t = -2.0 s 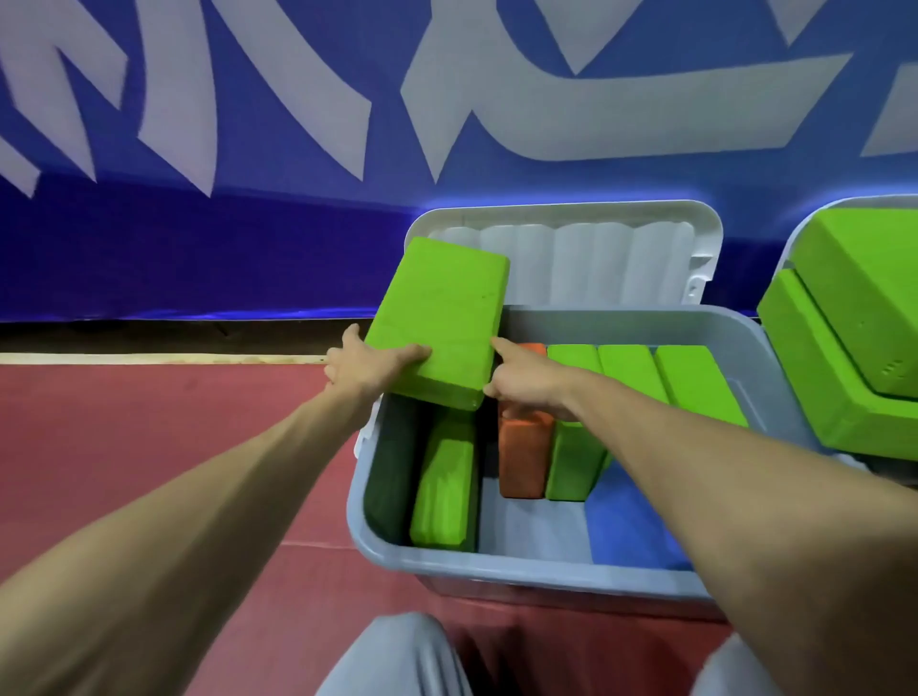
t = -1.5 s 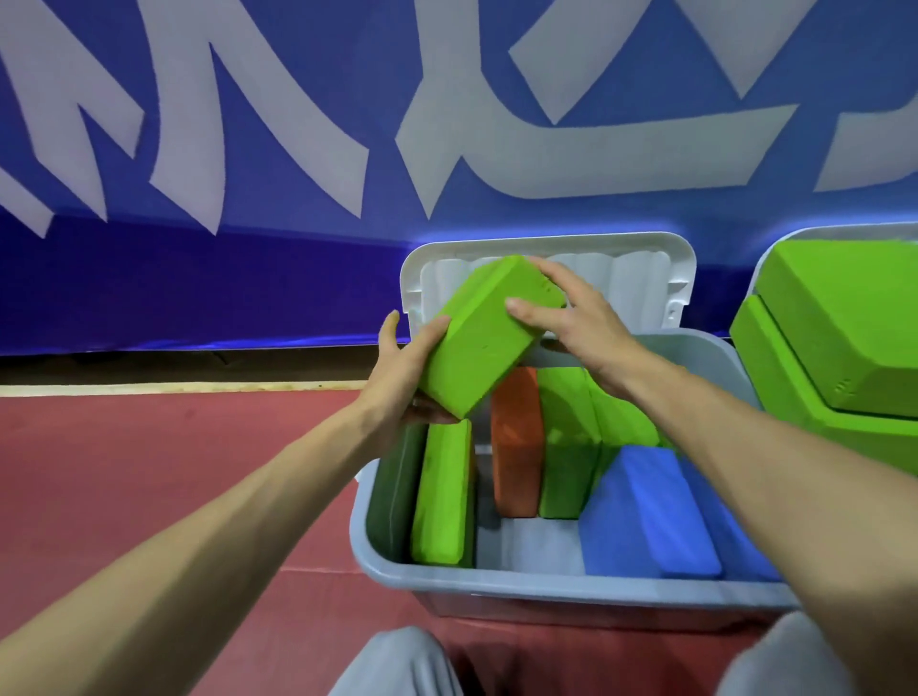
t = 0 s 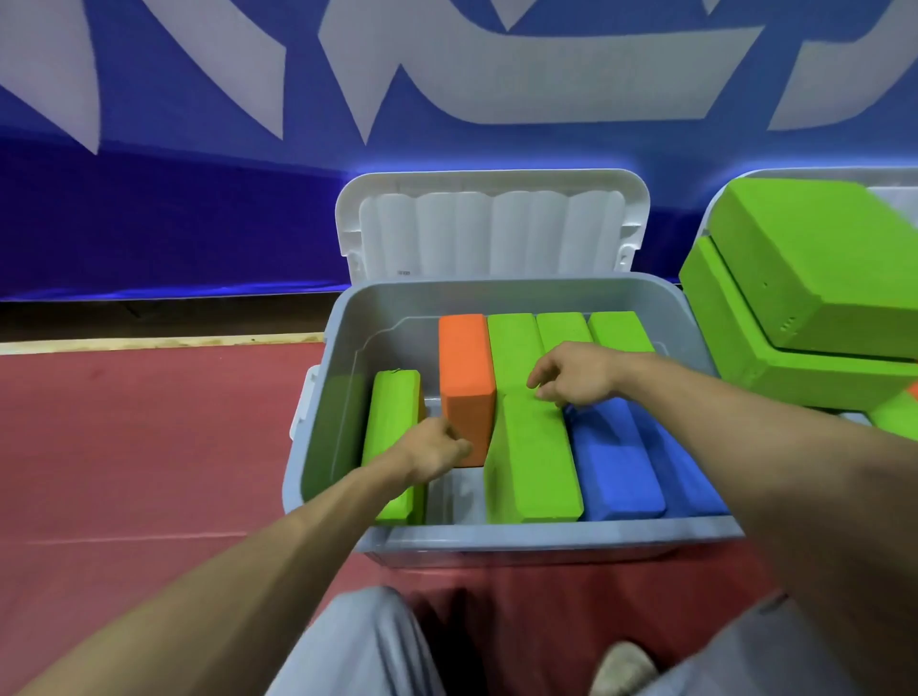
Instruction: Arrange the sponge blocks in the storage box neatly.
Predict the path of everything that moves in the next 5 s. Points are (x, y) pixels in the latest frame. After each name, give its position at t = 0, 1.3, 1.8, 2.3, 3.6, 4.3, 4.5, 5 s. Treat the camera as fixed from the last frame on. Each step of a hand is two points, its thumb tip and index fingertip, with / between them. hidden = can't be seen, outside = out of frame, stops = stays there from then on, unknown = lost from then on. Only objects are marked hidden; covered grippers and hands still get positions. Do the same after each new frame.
green sponge block: (393, 431) (406, 407) (420, 383) (416, 351) stops
green sponge block: (818, 264) (818, 264) (818, 264) (818, 264) (884, 137) (462, 392) (472, 421) (468, 448)
left hand: (473, 447)/(465, 456) (435, 390)/(386, 380) (444, 337)/(398, 338) (471, 305)/(447, 292) (776, 227)/(742, 236) (432, 357)/(420, 330) (450, 382)/(456, 365) (490, 416)/(466, 421)
right hand: (535, 395)/(527, 390) (486, 391)/(477, 373) (509, 367)/(495, 357) (541, 326)/(526, 308) (867, 205)/(915, 257) (482, 261)/(506, 274) (451, 334)/(502, 309) (510, 414)/(494, 378)

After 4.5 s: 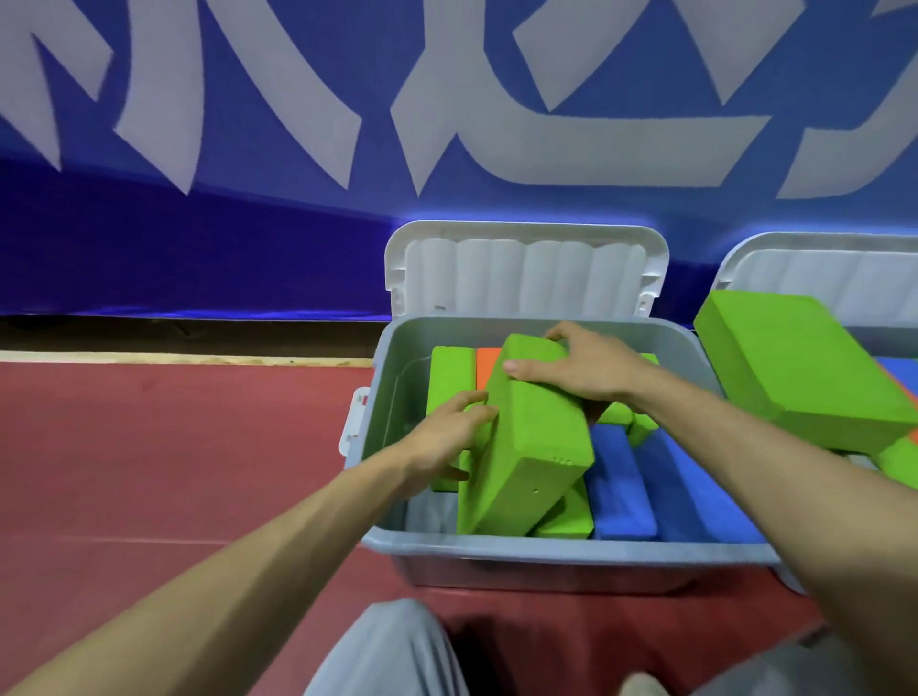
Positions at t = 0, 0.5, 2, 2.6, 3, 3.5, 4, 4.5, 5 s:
green sponge block: (525, 438) (507, 468) (506, 488) stops
green sponge block: (803, 367) (803, 367) (805, 364) (620, 285) (482, 351) (462, 431) (433, 457) (439, 471) (456, 460)
left hand: (493, 408)/(496, 393) (527, 440)/(499, 446) (640, 412)/(645, 401) (502, 305)/(507, 288) (443, 339)/(436, 316) (441, 362)/(450, 360) (459, 425)/(428, 435) (465, 449)/(436, 464) (448, 445)/(475, 385)
right hand: (500, 365)/(540, 346) (543, 439)/(527, 408) (793, 362)/(776, 395) (637, 278)/(647, 296) (518, 289)/(521, 315) (442, 372)/(489, 347) (474, 430)/(463, 409) (490, 450)/(472, 415) (524, 432)/(521, 408)

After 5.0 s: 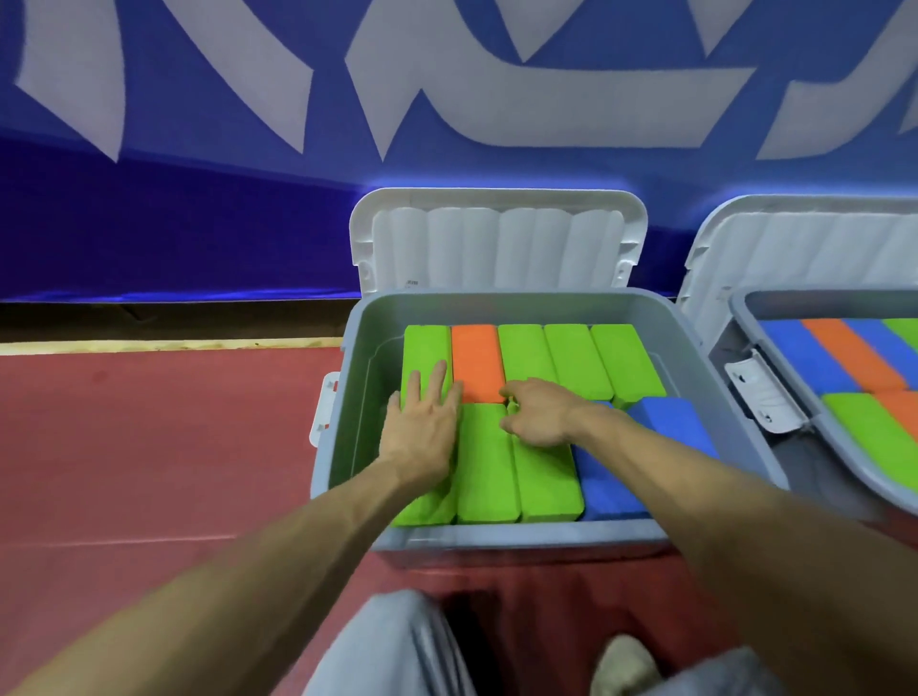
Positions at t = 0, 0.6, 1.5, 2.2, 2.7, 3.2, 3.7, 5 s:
left hand: (427, 430)/(453, 366) (573, 411)/(570, 373) (562, 411)/(564, 376) (464, 398)/(460, 362) (430, 397)/(426, 366) (446, 404)/(457, 370) (493, 408)/(472, 366) (489, 412)/(467, 381)
right hand: (505, 414)/(502, 388) (640, 401)/(655, 371) (613, 400)/(626, 366) (592, 396)/(597, 364) (512, 403)/(515, 367) (484, 404)/(479, 371) (578, 386)/(596, 356) (565, 402)/(579, 373)

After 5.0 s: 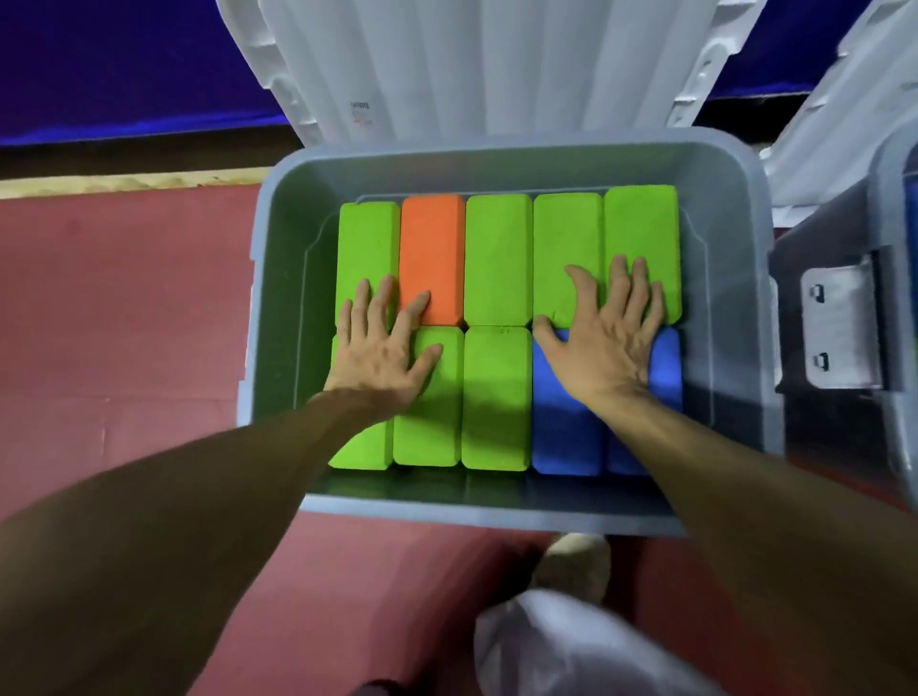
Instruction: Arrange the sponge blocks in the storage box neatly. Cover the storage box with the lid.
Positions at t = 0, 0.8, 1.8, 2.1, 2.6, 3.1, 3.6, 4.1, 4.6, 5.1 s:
white plastic box lid: (491, 65) (491, 65) (478, 45) (483, 31) (529, 47) (570, 215) (515, 314) (514, 308) (495, 307) (497, 309)
left hand: (437, 343)/(421, 289) outside outside/(360, 6) outside (338, 69)/(346, 63) (299, 312)/(277, 279) (258, 435)/(233, 425) (289, 435)/(246, 420) (276, 396)/(250, 385) (279, 352)/(253, 338)
right hand: (543, 323)/(575, 274) outside outside outside (587, 3)/outside (601, 395)/(618, 347) (544, 518)/(544, 504) (501, 470)/(498, 454) (409, 390)/(406, 336) (385, 373)/(367, 293)

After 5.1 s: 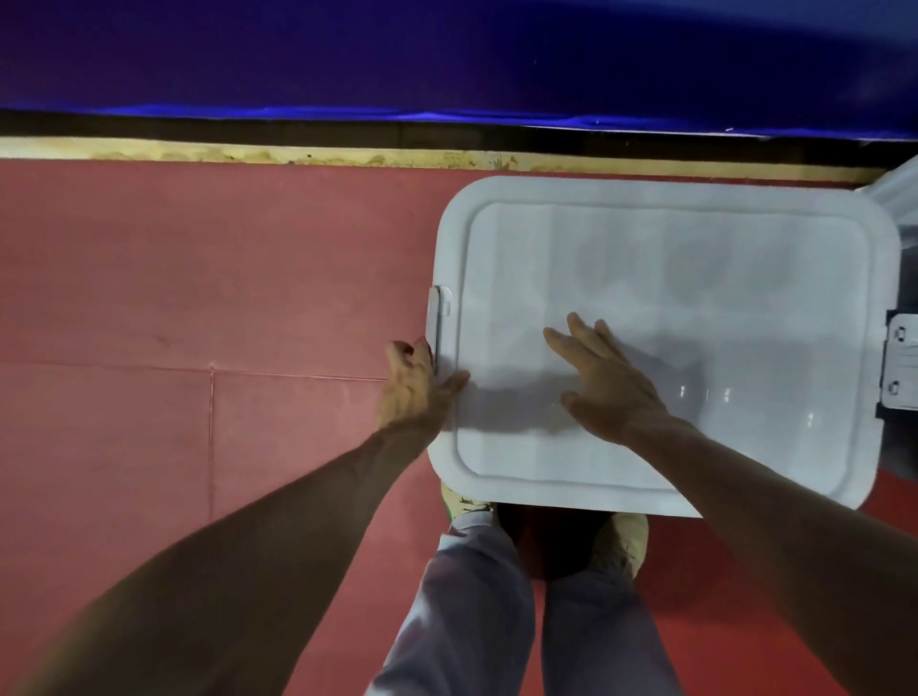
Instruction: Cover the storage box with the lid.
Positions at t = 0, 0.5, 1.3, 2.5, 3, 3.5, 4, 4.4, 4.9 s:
white plastic box lid: (901, 194) (901, 194) (901, 194) (901, 194) (901, 194) (901, 194) (901, 194) outside outside
left hand: (469, 369)/(432, 351) (460, 368)/(425, 339) (789, 451)/(768, 347) (779, 454)/(766, 349) outside outside outside outside outside
right hand: (573, 395)/(550, 323) (567, 389)/(548, 326) (884, 405)/(894, 379) (860, 393)/(884, 364) outside outside outside outside outside

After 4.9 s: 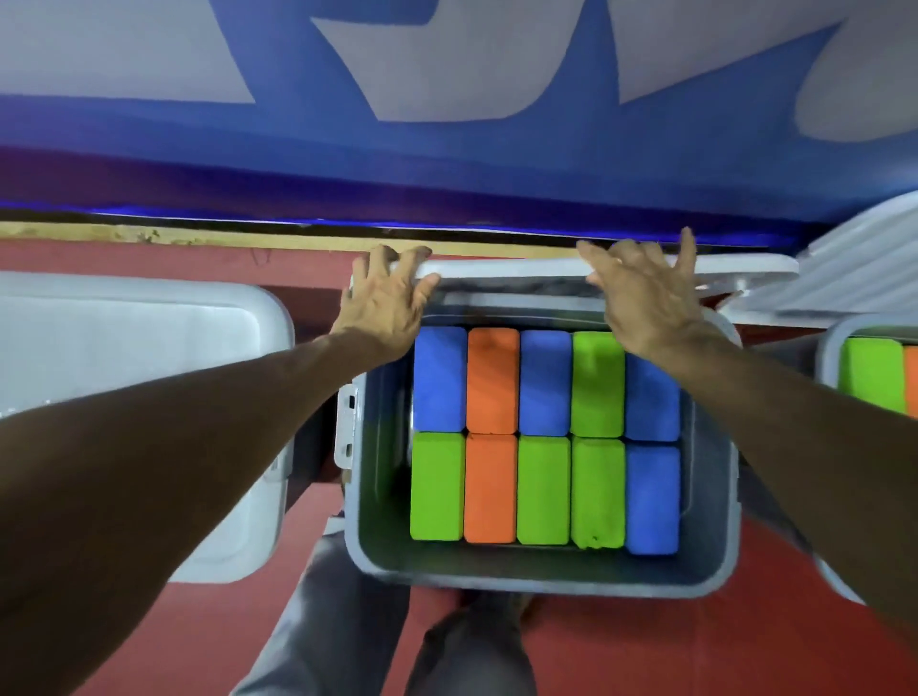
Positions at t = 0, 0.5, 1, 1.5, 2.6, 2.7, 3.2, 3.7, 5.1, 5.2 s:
white plastic box lid: (574, 276) (591, 330) (563, 385) (557, 418) (549, 441) stops
left hand: (433, 274)/(424, 249) (414, 379)/(387, 360) (368, 485)/(336, 475) (376, 559)/(351, 528) (372, 474)/(333, 421) (371, 473)/(337, 422) (417, 501)/(423, 435) (665, 514)/(652, 424) (674, 515)/(642, 427) (689, 506)/(652, 442)
right hand: (619, 291)/(586, 237) (635, 431)/(624, 387) (579, 565)/(571, 536) (554, 586)/(545, 558) (431, 484)/(433, 424) (431, 482)/(433, 424) (512, 470)/(508, 429) (753, 487)/(771, 462) (740, 508)/(733, 479) (793, 511)/(772, 478)

